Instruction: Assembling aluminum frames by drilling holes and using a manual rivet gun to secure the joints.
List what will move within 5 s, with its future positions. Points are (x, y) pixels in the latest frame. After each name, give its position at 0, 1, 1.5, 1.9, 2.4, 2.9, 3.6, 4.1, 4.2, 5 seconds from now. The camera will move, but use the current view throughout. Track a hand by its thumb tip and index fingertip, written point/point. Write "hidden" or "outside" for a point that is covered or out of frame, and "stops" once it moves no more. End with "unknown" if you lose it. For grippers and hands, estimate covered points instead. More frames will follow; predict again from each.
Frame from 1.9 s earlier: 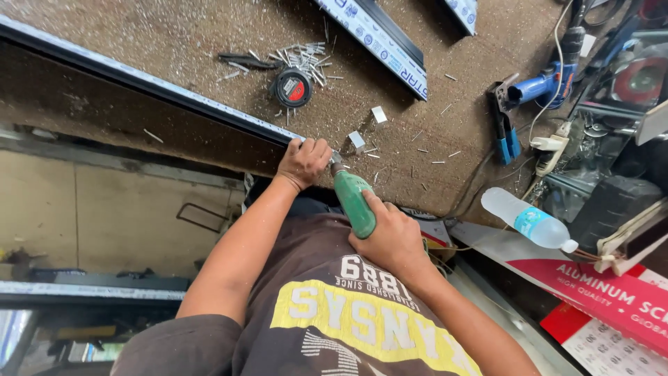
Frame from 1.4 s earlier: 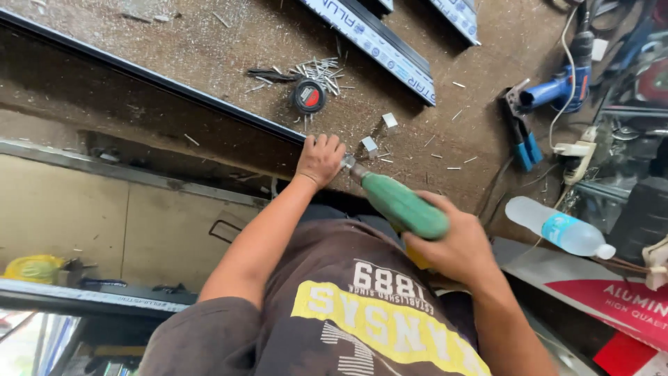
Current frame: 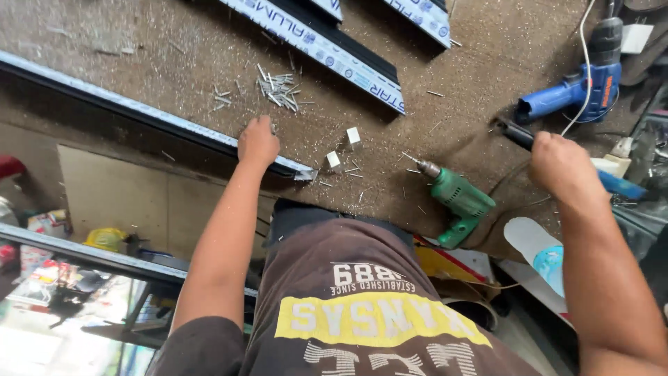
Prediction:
blue-handled rivet gun: (553, 151) (350, 221) (387, 212) (404, 253) (309, 269) (306, 274) (318, 238) (302, 231) (300, 210) (292, 218)
short mitered aluminum profile: (146, 120) (116, 148) (116, 148) (154, 121) (156, 130) (152, 132) (72, 149) (57, 173) (56, 165) (36, 106)
left hand: (270, 136)/(269, 128) (303, 190)/(308, 200) (332, 211)/(334, 230) (271, 169)/(276, 154) (260, 187)/(293, 145) (256, 190)/(292, 152) (240, 197)/(267, 152) (220, 201)/(246, 162) (226, 177)/(246, 142) (211, 165)/(241, 132)
right hand: (546, 158)/(545, 150) (332, 222)/(344, 209) (366, 236)/(346, 192) (378, 253)/(402, 216) (299, 261)/(320, 250) (296, 261)/(312, 250) (318, 243)/(342, 231) (296, 226)/(307, 232) (291, 202)/(303, 222) (298, 225)/(309, 221)

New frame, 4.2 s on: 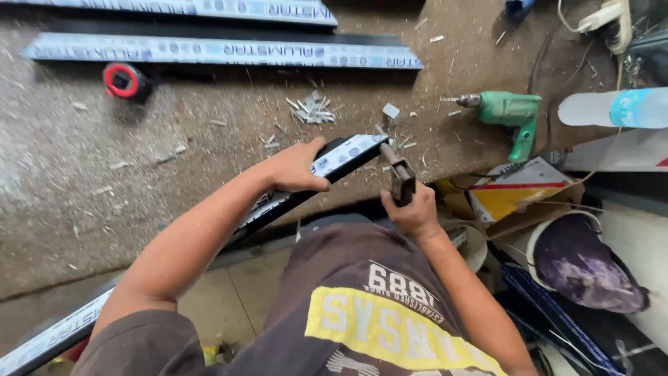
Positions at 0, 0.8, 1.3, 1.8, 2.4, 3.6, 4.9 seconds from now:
blue-handled rivet gun: (402, 182) (390, 206) (556, 247) (482, 203) (453, 134) (474, 124) (491, 50)
short mitered aluminum profile: (209, 242) (168, 212) (118, 124) (175, 127) stops
short mitered aluminum profile: (221, 50) (221, 50) (221, 50) (221, 50) (221, 50) (221, 50) (237, 219)
left hand: (329, 189)/(323, 157) (304, 194)/(308, 158) (238, 140)/(231, 92) (282, 129)/(283, 133) (386, 142)/(386, 129) (513, 56)/(505, 46) (337, 191)/(343, 179)
right hand: (384, 187)/(403, 198) (391, 213)/(400, 203) (548, 254)/(544, 255) (476, 213)/(481, 199) (461, 152)/(477, 140) (496, 123)/(501, 136) (439, 156)/(439, 145)

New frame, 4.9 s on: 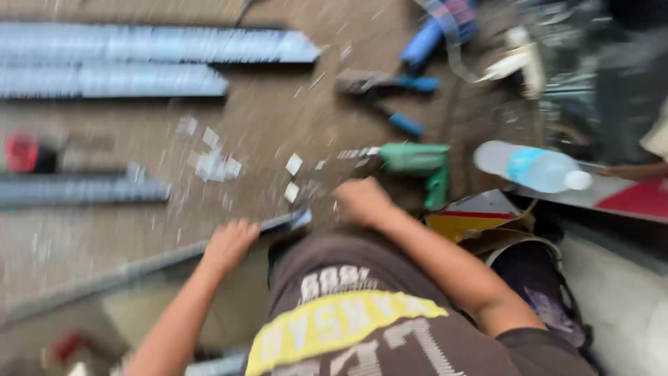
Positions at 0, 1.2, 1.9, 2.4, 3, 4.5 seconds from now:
green electric drill: (415, 162) (415, 162) (415, 162) (415, 162) (415, 162) (361, 166)
short mitered aluminum profile: (157, 266) (142, 247) stops
small metal corner bracket: (291, 192) (293, 221) stops
left hand: (246, 243)/(253, 231) (254, 242)/(255, 228) (275, 229)/(284, 222) (275, 229)/(283, 225) (274, 230)/(281, 225) (275, 229)/(278, 230)
right hand: (343, 212)/(342, 200) (305, 225)/(298, 214) (304, 223)/(300, 215) (295, 226)/(290, 215) (293, 223)/(291, 216) (372, 172)/(366, 166)

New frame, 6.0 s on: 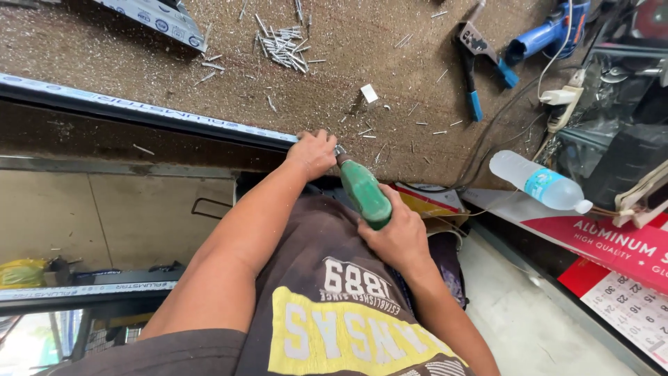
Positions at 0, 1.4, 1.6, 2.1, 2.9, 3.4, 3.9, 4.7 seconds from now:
green electric drill: (364, 192) (479, 135) stops
blue-handled rivet gun: (478, 63) (478, 63) (470, 58) (454, 172) (454, 192) (440, 188) (448, 180) (431, 172)
short mitered aluminum profile: (146, 113) (262, 222) (348, 239) (377, 267) (411, 284) (422, 271) (415, 262) (428, 257)
small metal corner bracket: hidden (356, 155) (381, 156) (370, 152) (409, 165) (425, 147) (417, 147) (437, 140)
left hand: (326, 156)/(322, 153) (344, 175)/(341, 171) (377, 190)/(370, 183) (374, 211)/(372, 199) (410, 220)/(409, 209) (424, 203)/(423, 193) (413, 202)/(415, 188) (432, 194)/(432, 185)
right hand: (359, 222)/(379, 185) (472, 106)/(494, 93) (449, 86)/(483, 43) (461, 197)/(448, 181) (454, 220)/(454, 208) (441, 213)/(439, 186) (457, 214)/(453, 196) (438, 206)/(436, 190)

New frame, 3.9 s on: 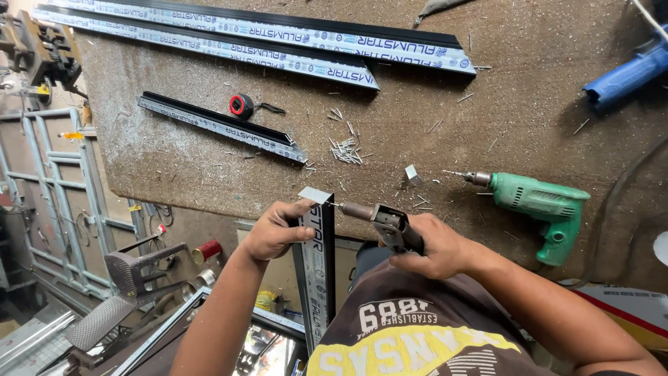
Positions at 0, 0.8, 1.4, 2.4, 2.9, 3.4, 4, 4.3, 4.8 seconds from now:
green electric drill: (536, 203) (536, 203) (536, 203) (536, 203) (536, 196) (525, 197) (487, 211) (488, 211) (452, 268)
blue-handled rivet gun: (397, 230) (398, 225) (412, 222) (418, 241) (547, 118) stops
short mitered aluminum profile: (316, 277) (323, 275) (289, 302) (309, 292) (270, 210) (298, 194) (305, 195) (305, 197) (296, 200)
small metal corner bracket: (314, 194) (330, 189) (332, 206) (360, 217) (396, 221) (399, 221) hidden hidden hidden
left hand: (318, 232)/(320, 222) (333, 228)/(335, 222) (328, 238)/(339, 231) (347, 244)/(360, 237) (383, 225)/(392, 220) (397, 233)/(393, 210) (408, 221)/(404, 214) stops
right hand: (393, 259)/(397, 244) (390, 253)/(387, 238) (419, 246)/(399, 201) (413, 240)/(431, 238) (578, 190)/(623, 185) (524, 226)/(547, 204) (499, 227)/(482, 218) (497, 226)/(492, 216) (437, 296)/(473, 268)

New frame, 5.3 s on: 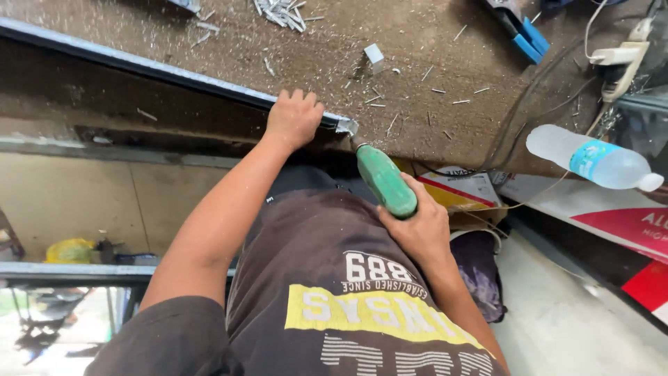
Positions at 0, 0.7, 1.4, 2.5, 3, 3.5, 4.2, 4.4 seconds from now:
green electric drill: (386, 181) (357, 154) (362, 160) (501, 103) stops
blue-handled rivet gun: (517, 26) (517, 26) (517, 26) (517, 26) (486, 6) (469, 35) (434, 96) (431, 101)
short mitered aluminum profile: (167, 73) (193, 68) (175, 71) (148, 58) stops
left hand: (314, 113)/(311, 115) (318, 107)/(315, 115) (320, 109)/(319, 113) outside outside outside (502, 70)/(501, 64) (509, 89)/(513, 79)
right hand: (380, 210)/(403, 173) (362, 201)/(380, 159) (362, 201)/(379, 156) (500, 107)/(505, 102) (489, 36)/(493, 18) unknown

